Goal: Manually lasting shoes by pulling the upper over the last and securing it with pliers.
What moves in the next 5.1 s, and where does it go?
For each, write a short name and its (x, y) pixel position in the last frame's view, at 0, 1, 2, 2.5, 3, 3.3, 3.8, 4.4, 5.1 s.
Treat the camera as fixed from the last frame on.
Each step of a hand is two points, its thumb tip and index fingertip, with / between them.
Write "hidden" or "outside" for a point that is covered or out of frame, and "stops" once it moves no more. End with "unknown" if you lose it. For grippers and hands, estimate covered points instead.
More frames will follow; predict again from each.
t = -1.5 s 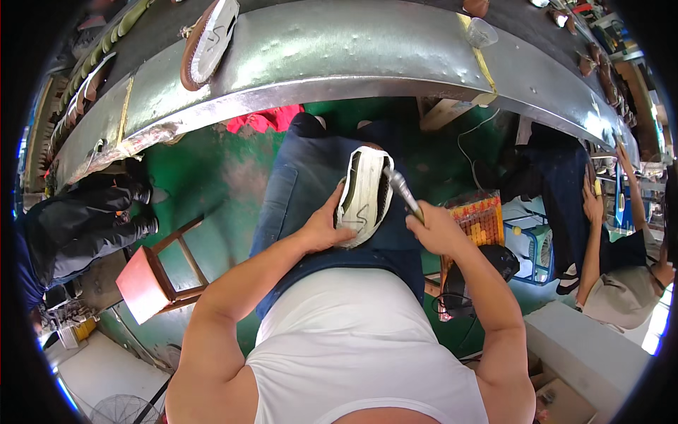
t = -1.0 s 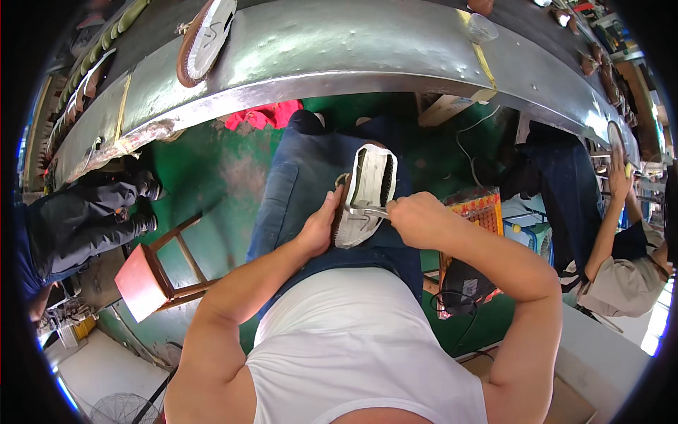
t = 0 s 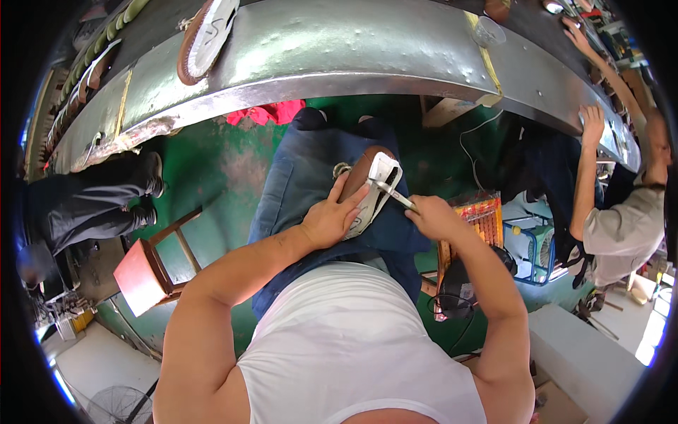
metal lasting pliers: (395, 195) (423, 192) (367, 195) (376, 187) (383, 200) (384, 170) (386, 209) (359, 221) (375, 243)
brown shoe on a last: (370, 192) (351, 169) (353, 199) (356, 197) (357, 198) (359, 197) (351, 198) (349, 196) (358, 198)
left hand: (355, 212)/(366, 186) (337, 181)/(327, 132) (335, 175)/(356, 183) (351, 178)/(355, 163) (352, 182)/(360, 161) (359, 186)/(365, 162) (356, 188)/(360, 172) (353, 183)/(355, 172) (355, 206)/(342, 174)
right hand: (407, 209)/(412, 202) (415, 207)/(416, 215) (381, 218)/(393, 220) (381, 208)/(390, 204) (387, 212)/(380, 224) (387, 172)/(385, 187) (397, 230)/(403, 229) (379, 234)/(380, 224) (404, 254)/(403, 247)

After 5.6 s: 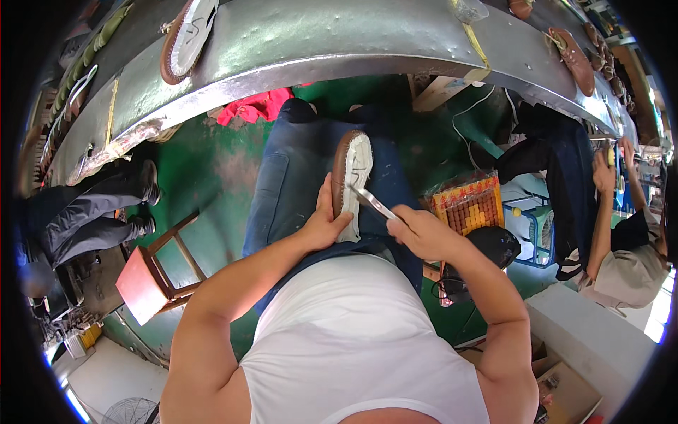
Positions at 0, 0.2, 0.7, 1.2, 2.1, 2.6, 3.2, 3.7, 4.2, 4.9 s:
metal lasting pliers: (376, 204) (362, 192) (398, 176) (393, 183) (390, 177) (391, 179) (378, 182) (359, 173) (346, 161) (351, 119)
brown shoe on a last: (351, 185) (348, 184) (298, 64) (303, 3) outside outside stops
brown shoe on a last: (189, 38) (189, 38) (189, 38) (189, 38) (189, 38) (182, 50) (327, 181) stops
left hand: (350, 215)/(327, 175) (346, 210)/(326, 170) (274, 95)/(326, 93) (279, 35)/(329, 46) outside (202, 6)/(196, 10) (333, 153)/(326, 121) (325, 147)/(324, 122) (316, 144)/(317, 128) (318, 151)/(318, 129)
right hand: (389, 224)/(392, 223) (375, 205)/(384, 205) (403, 186)/(394, 199) (400, 187)/(390, 201) (397, 181)/(387, 199) (398, 182)/(387, 197) (384, 210)/(381, 200) (359, 200)/(349, 198) (354, 186)/(356, 180) (348, 157)/(348, 141)

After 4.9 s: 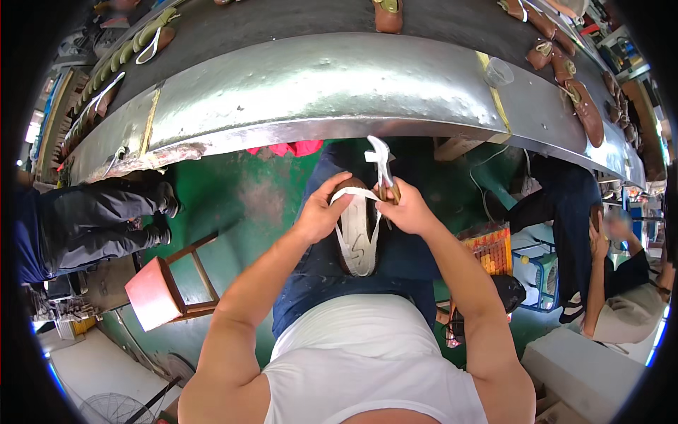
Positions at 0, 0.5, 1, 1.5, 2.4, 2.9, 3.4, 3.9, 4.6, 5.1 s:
metal lasting pliers: (382, 170) (396, 206) (378, 206) (383, 224) (413, 201) (415, 245) (386, 245) (401, 234) (411, 225) (434, 226)
brown shoe on a last: (357, 228) (367, 244) (369, 246) (372, 251) (375, 230) (386, 233) (381, 232) (383, 229) (378, 229) (379, 212)
left hand: (350, 197)/(351, 176) (358, 259)/(366, 216) (365, 259)/(356, 218) (361, 239)/(371, 221) (359, 217)/(361, 225) (374, 258)/(366, 222) (348, 214)/(364, 220) (366, 230)/(366, 206) (366, 265)/(351, 224) (391, 172)/(379, 156)
right hand: (377, 205)/(377, 190) (382, 235)/(383, 218) (371, 257)/(375, 214) (392, 264)/(388, 218) (386, 228)/(394, 212) (421, 263)/(420, 251) (402, 260)/(403, 254) (410, 252)/(416, 244) (411, 242)/(417, 246) (427, 249)/(423, 245)

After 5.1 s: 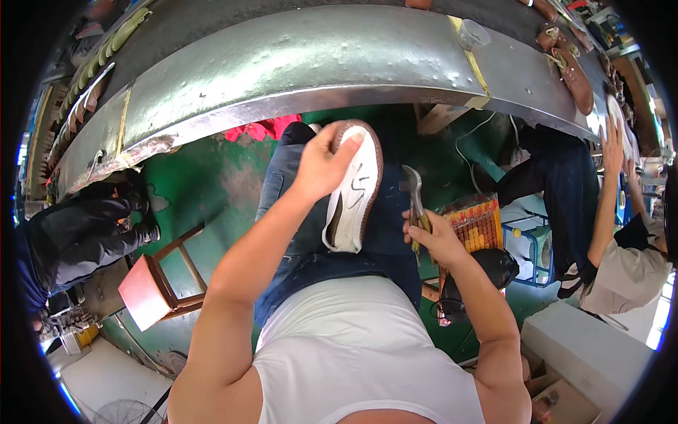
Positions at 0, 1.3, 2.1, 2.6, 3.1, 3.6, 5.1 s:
metal lasting pliers: (415, 199) (373, 198) (374, 205) (398, 200) (369, 177) (365, 224) (367, 208)
brown shoe on a last: (353, 187) (354, 207) (354, 202) (351, 202) (349, 202) (351, 204) (355, 206)
left hand: (363, 143)/(351, 128) (339, 180)/(356, 190) (348, 184)/(351, 178) (357, 182)/(353, 176) (365, 189)/(360, 184) (365, 189)/(361, 184) (357, 222)/(326, 186)
right hand: (409, 224)/(405, 219) (388, 216)/(398, 215) (368, 221)/(378, 235) (402, 221)/(396, 225) (374, 193)/(387, 201) (394, 236)/(392, 224) (374, 220)/(386, 222)

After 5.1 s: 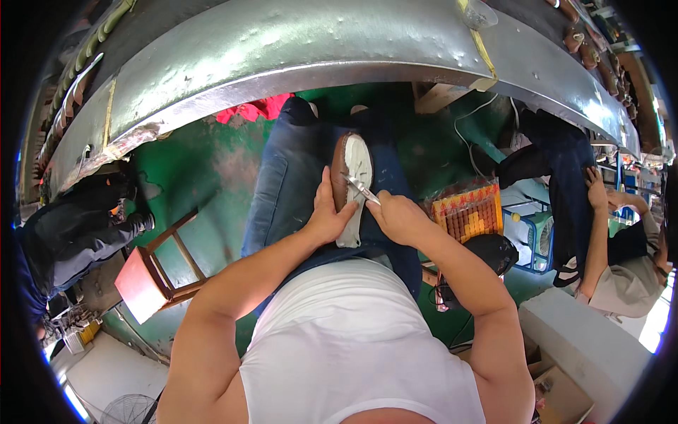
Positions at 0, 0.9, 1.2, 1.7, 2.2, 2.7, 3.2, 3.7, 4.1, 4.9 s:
metal lasting pliers: (363, 191) (405, 155) (386, 118) (496, 44) outside outside outside (522, 52) (519, 40) (394, 179)
brown shoe on a last: (351, 189) (339, 180) (348, 184) (303, 17) outside outside stops
brown shoe on a last: hidden hidden hidden outside outside outside outside outside (189, 26) (196, 27)
brown shoe on a last: hidden hidden hidden outside outside outside outside outside (235, 17) (317, 184)
left hand: (353, 205)/(320, 168) (305, 165)/(348, 166) (311, 172)/(354, 172) (301, 87)/(267, 33) outside outside outside outside (196, 87)/(184, 69) (324, 163)/(318, 119)
right hand: (371, 204)/(383, 206) (388, 170)/(389, 175) (356, 154)/(363, 138) (494, 65)/(507, 61) (519, 13)/(532, 14) outside outside (522, 61)/(533, 59) (520, 52)/(531, 48) (391, 213)/(386, 205)

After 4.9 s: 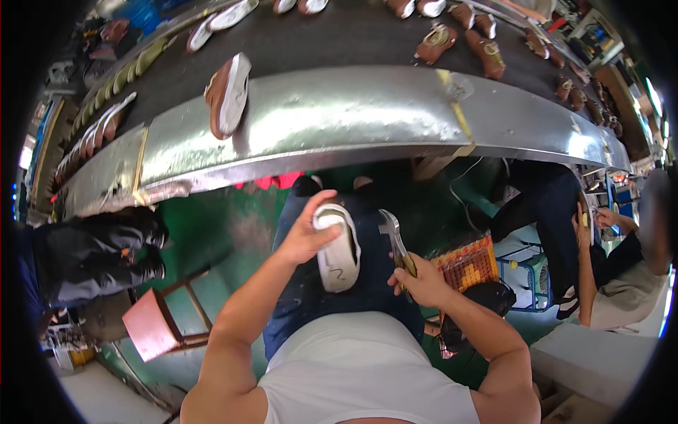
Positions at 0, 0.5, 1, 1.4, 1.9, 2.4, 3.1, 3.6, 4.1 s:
metal lasting pliers: (397, 242) (370, 242) (368, 240) (382, 216) (378, 225) (391, 268) (369, 264) (367, 270) (377, 253)
brown shoe on a last: (336, 246) (341, 250) (342, 247) (348, 247) (351, 247) (362, 250) (364, 251) (358, 245) (361, 245)
left hand: (339, 230)/(333, 193) (338, 226)/(336, 203) (334, 224)/(344, 199) (347, 214)/(350, 199) (340, 262)/(336, 229) (352, 283)/(340, 243) (344, 255)/(354, 244) (331, 245)/(335, 240) (344, 253)/(339, 232)
right hand: (395, 271)/(391, 265) (377, 265)/(368, 266) (376, 256)/(379, 249) (386, 246)/(386, 249) (365, 255)/(376, 246) (406, 282)/(405, 264) (407, 272)/(400, 267) (387, 280)/(383, 268) (399, 267)/(394, 245)

